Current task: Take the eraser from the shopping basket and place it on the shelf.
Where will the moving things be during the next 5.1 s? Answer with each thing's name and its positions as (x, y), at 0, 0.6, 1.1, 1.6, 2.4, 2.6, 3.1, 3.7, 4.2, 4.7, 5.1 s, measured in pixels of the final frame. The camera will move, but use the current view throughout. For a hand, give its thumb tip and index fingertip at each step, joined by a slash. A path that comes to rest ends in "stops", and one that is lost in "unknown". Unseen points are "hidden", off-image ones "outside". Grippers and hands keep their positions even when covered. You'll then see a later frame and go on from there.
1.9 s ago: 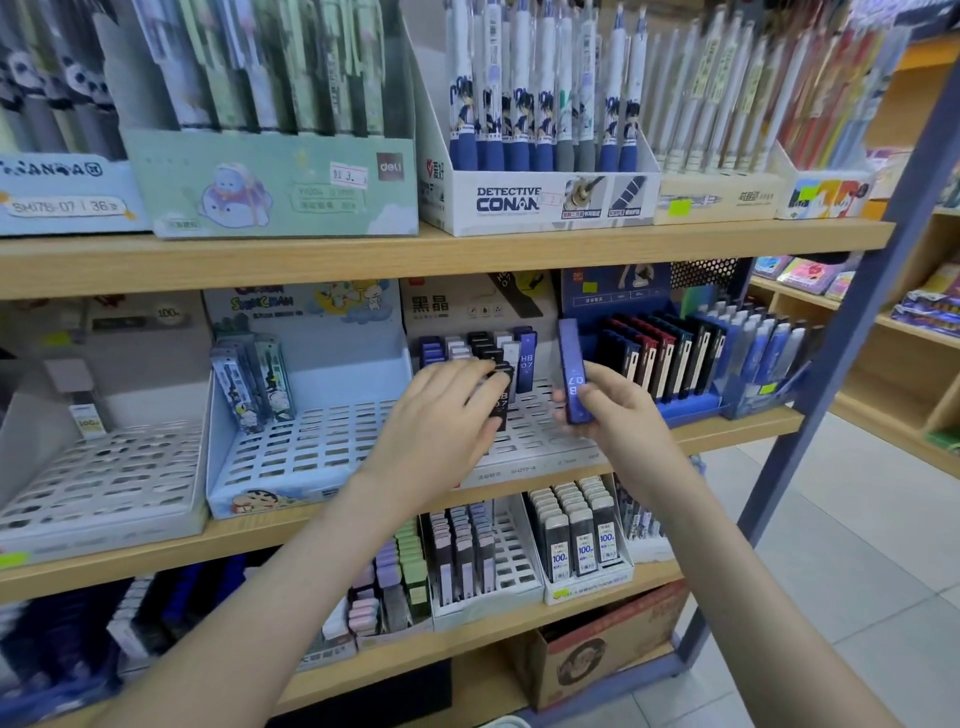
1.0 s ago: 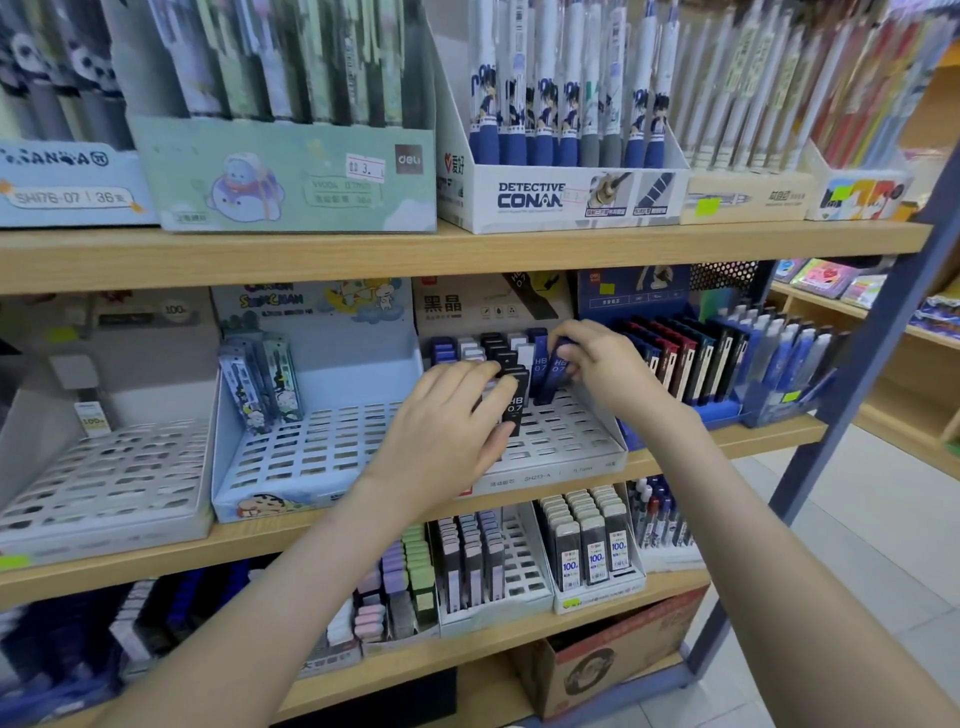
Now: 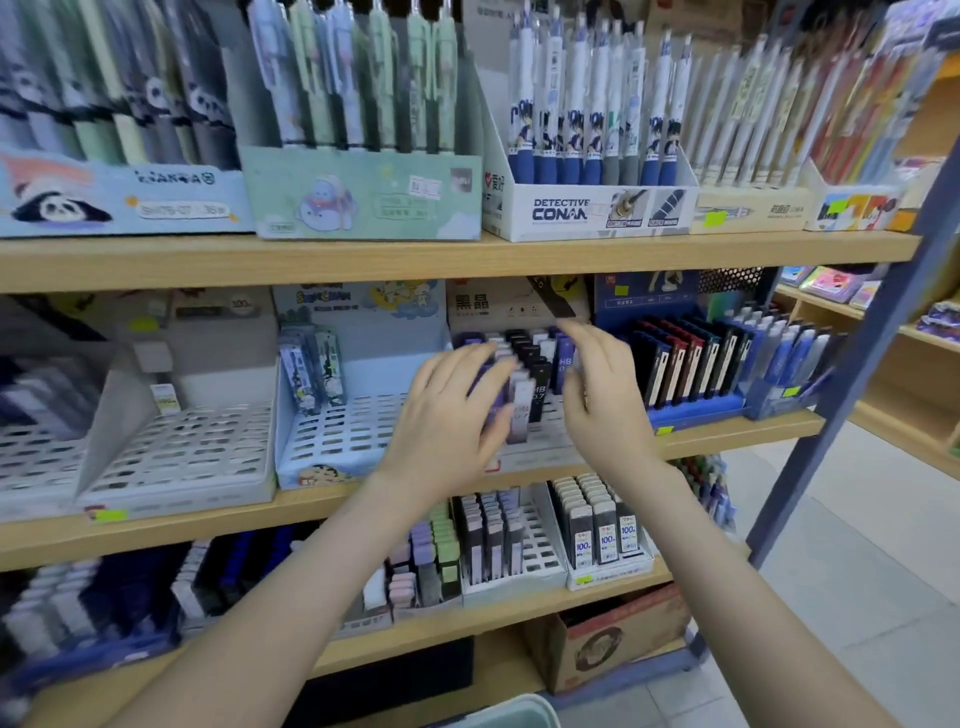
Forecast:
left hand: (506, 400)/(503, 364) outside outside outside outside outside outside outside outside outside outside
right hand: (574, 369)/(563, 324) outside/(189, 684) outside outside outside outside outside outside outside outside outside

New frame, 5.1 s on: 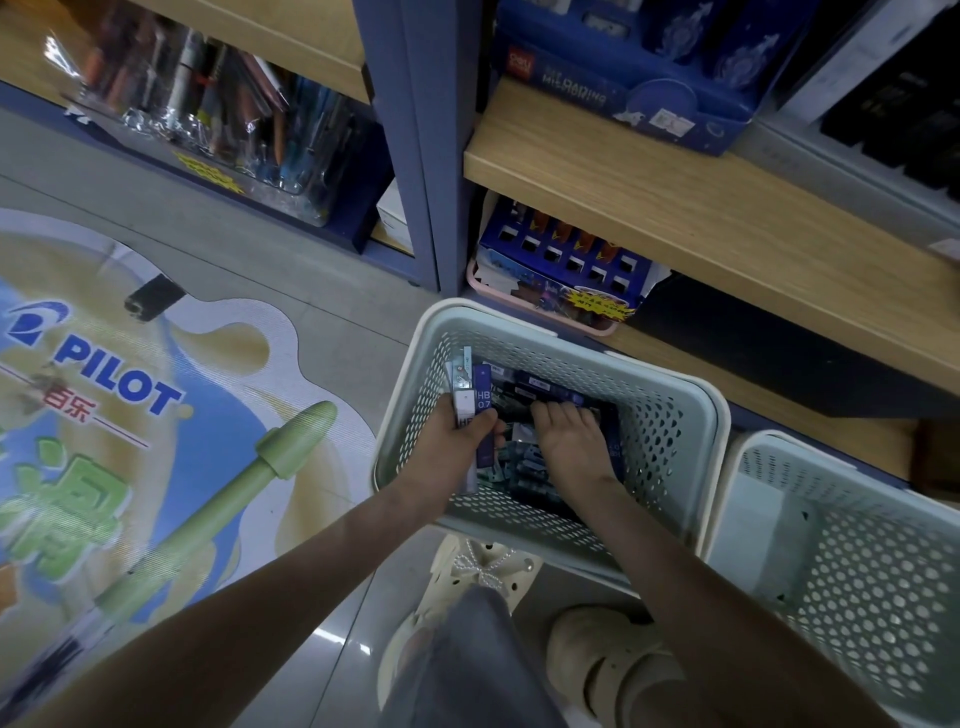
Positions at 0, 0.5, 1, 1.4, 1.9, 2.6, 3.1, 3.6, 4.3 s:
light blue cartoon refill case: hidden hidden (566, 412) (570, 418) (787, 385) hidden hidden hidden hidden
black lead refill case: hidden hidden (544, 387) (547, 393) (732, 361) hidden hidden hidden hidden
dark blue lead refill case: (483, 413) (477, 409) (519, 399) (532, 399) (681, 367) hidden hidden hidden hidden
white-capped clear lead refill case: (465, 428) (459, 425) (498, 418) (515, 426) (637, 413) hidden hidden hidden hidden
teal cartoon refill case: (461, 377) (455, 373) (495, 364) (516, 368) (657, 287) hidden hidden hidden hidden
left hand: (492, 411)/(487, 404) (484, 410)/(480, 405) (527, 398)/(529, 387) (555, 413)/(560, 397) (743, 406)/(742, 355) unknown
right hand: (567, 482)/(548, 433) (580, 484)/(557, 428) (545, 419)/(545, 422) (559, 422)/(543, 410) (771, 425)/(754, 390) unknown

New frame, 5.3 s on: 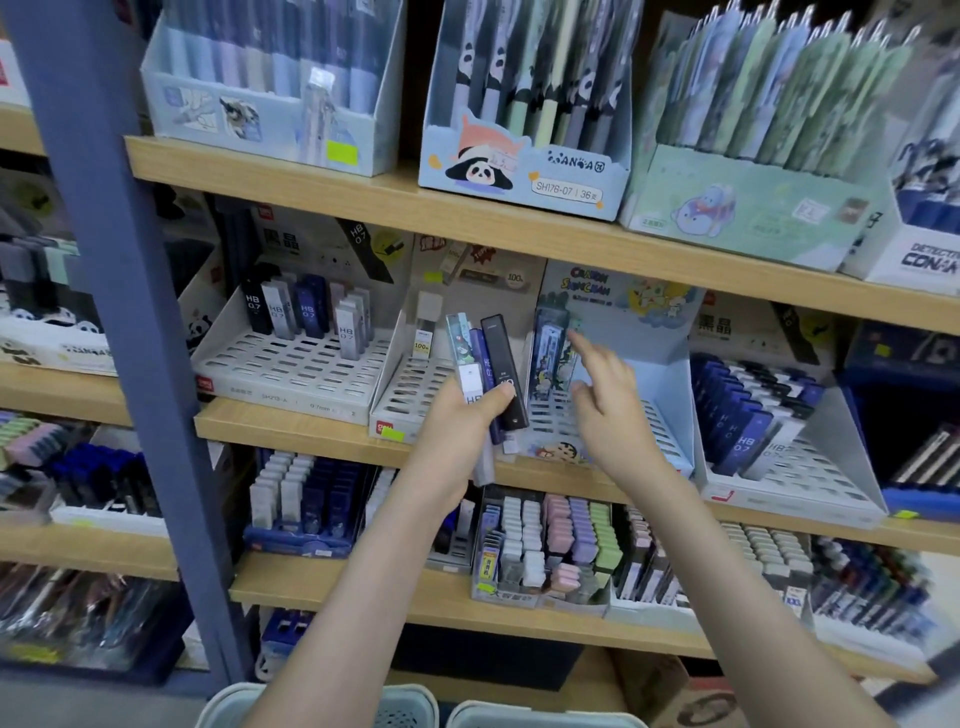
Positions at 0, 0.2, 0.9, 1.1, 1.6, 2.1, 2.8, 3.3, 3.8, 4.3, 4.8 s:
black lead refill case: (504, 372) (493, 364) (497, 366) (502, 368) (506, 367) (586, 395) (889, 468) (828, 441) (814, 443) stops
translucent grey lead refill case: hidden hidden hidden hidden hidden hidden (735, 482) (731, 479) (724, 481) (744, 497) (754, 529)
dark blue lead refill case: (485, 381) (477, 373) (480, 375) (485, 378) (491, 377) (562, 415) (718, 459) (715, 458) (706, 461) (717, 473) (725, 511)
white-capped clear lead refill case: (475, 411) (467, 403) (472, 404) (475, 407) (480, 406) (546, 438) (698, 483) (693, 479) (684, 484) (691, 497) (684, 529)
teal cartoon refill case: (462, 348) (453, 342) (460, 343) (464, 346) (468, 345) (534, 372) (696, 414) (698, 413) (687, 416) (692, 424) (709, 458)
left hand: (508, 383)/(509, 364) (498, 374)/(494, 360) (503, 376)/(505, 355) (507, 378)/(508, 359) (512, 378)/(514, 362) (578, 419)/(583, 399) (733, 470)/(746, 460) (734, 467)/(737, 450) (728, 470)/(732, 456) (739, 484)/(750, 464) (762, 524)/(762, 520)
right hand: (576, 376)/(567, 328) (576, 355)/(567, 312) (549, 351)/(552, 312) (549, 353)/(545, 313) (571, 358)/(551, 317) (585, 435)/(593, 410) (904, 464)/(905, 452) (824, 421)/(812, 411) (828, 429)/(820, 396) (732, 508)/(722, 466) (785, 521)/(775, 514)

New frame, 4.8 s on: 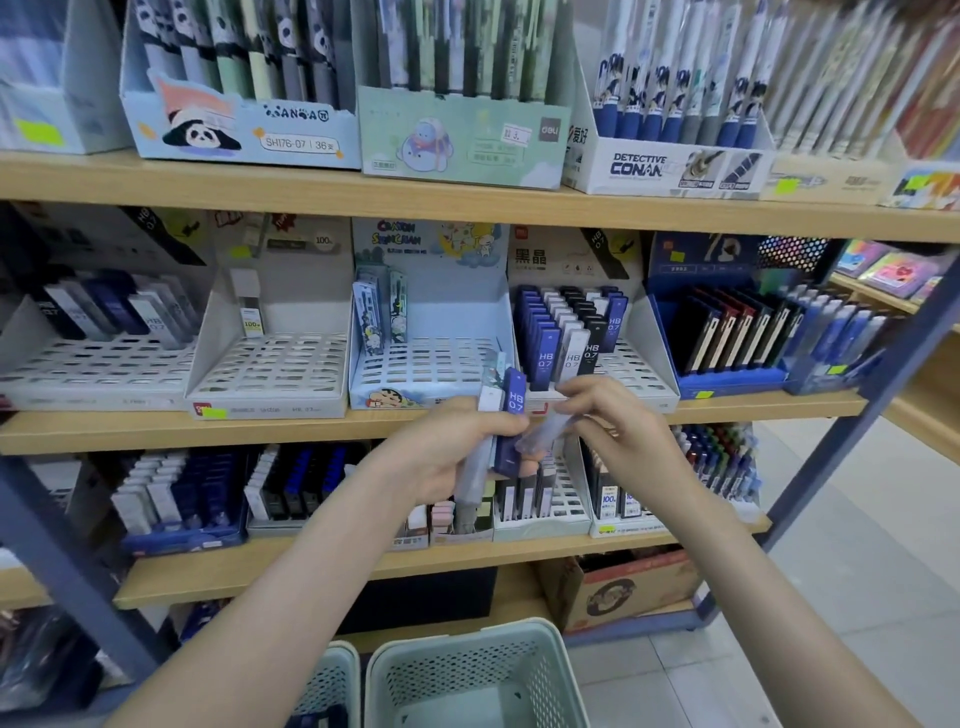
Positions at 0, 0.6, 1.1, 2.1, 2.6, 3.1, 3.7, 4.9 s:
translucent grey lead refill case: (543, 431) (586, 395) (627, 327) (601, 320) hidden hidden hidden hidden
dark blue lead refill case: (511, 420) (554, 380) (543, 324) (536, 328) (570, 348) (669, 329) (624, 325) (623, 321)
white-capped clear lead refill case: (478, 443) (524, 405) (517, 342) (514, 346) (537, 372) (523, 367) (516, 357) (518, 408)
teal cartoon refill case: (494, 377) (542, 347) (516, 274) (509, 284) (552, 304) (529, 304) (520, 297) (546, 345)
left hand: (536, 424)/(546, 422) (562, 398)/(568, 385) (554, 320)/(559, 315) (545, 328)/(551, 321) (581, 355)/(593, 342) (556, 348)/(564, 343) (546, 337)/(551, 329) (566, 395)/(588, 383)
right hand: (569, 419)/(556, 414) (597, 370)/(592, 351) (644, 314)/(633, 302) (619, 314)/(598, 287) (584, 309)/(581, 301) (680, 311)/(690, 292) (641, 309)/(622, 295) (542, 353)/(540, 351)

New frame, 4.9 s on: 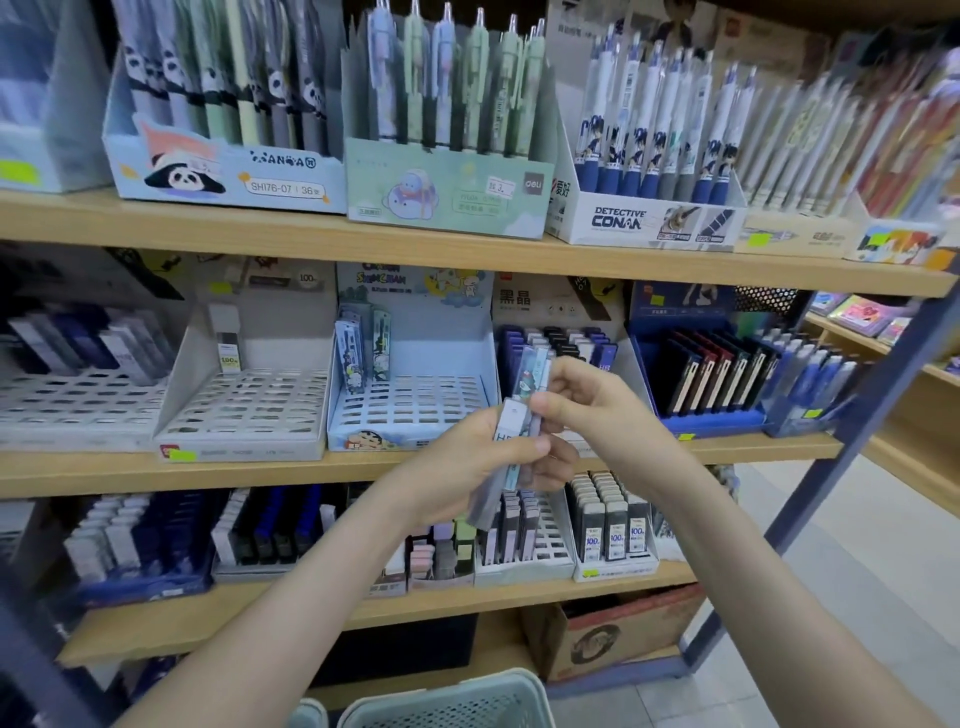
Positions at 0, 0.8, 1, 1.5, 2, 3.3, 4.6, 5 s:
white-capped clear lead refill case: (499, 455) (641, 381) (623, 371) (599, 372) (583, 371) (587, 381) hidden hidden
white-capped clear lead refill case: hidden (494, 445) (497, 437) (499, 423) (510, 426) (621, 380) hidden hidden
teal cartoon refill case: (528, 390) (507, 375) (511, 367) (491, 366) (497, 381) (500, 376) (491, 391) (421, 359)
left hand: (548, 442)/(570, 430) (533, 409)/(536, 422) (528, 390)/(528, 415) (511, 384)/(529, 390) (518, 387)/(538, 392) (506, 366)/(535, 377) (504, 400)/(512, 433) (343, 377)/(343, 331)
right hand: (525, 398)/(522, 396) (656, 367)/(656, 361) (634, 360)/(638, 350) (606, 359)/(605, 344) (601, 367)/(582, 339) (591, 383)/(617, 383) (484, 388)/(491, 348) (433, 328)/(440, 304)

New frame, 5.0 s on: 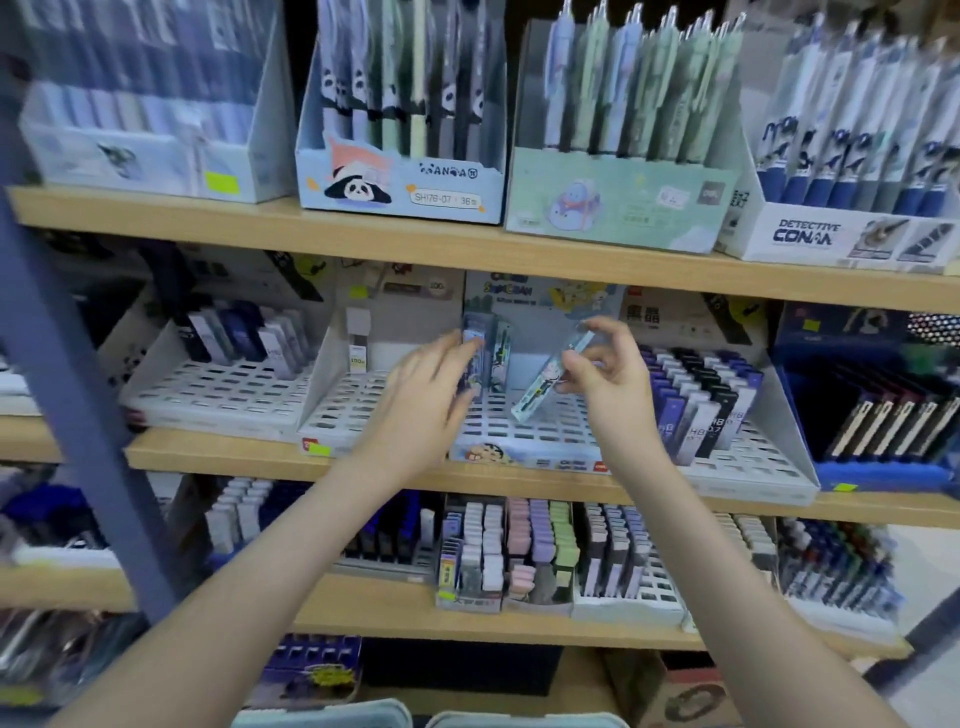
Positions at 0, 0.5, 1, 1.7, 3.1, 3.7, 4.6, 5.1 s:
teal cartoon refill case: (552, 375) (520, 362) (504, 348) (521, 348) (507, 354) (524, 358) (500, 362) (502, 359)
left hand: (469, 387)/(470, 341) (478, 378)/(470, 314) (487, 374)/(481, 356) (466, 373)/(463, 319) (492, 418)/(475, 323) (493, 417)/(477, 321) (492, 418)/(477, 320) (488, 393)/(478, 321)
right hand: (567, 343)/(576, 319) (527, 330)/(536, 301) (519, 325)/(527, 316) (511, 349)/(530, 357) (502, 353)/(517, 358) (519, 357)/(532, 365) (497, 372)/(504, 328) (510, 348)/(503, 315)

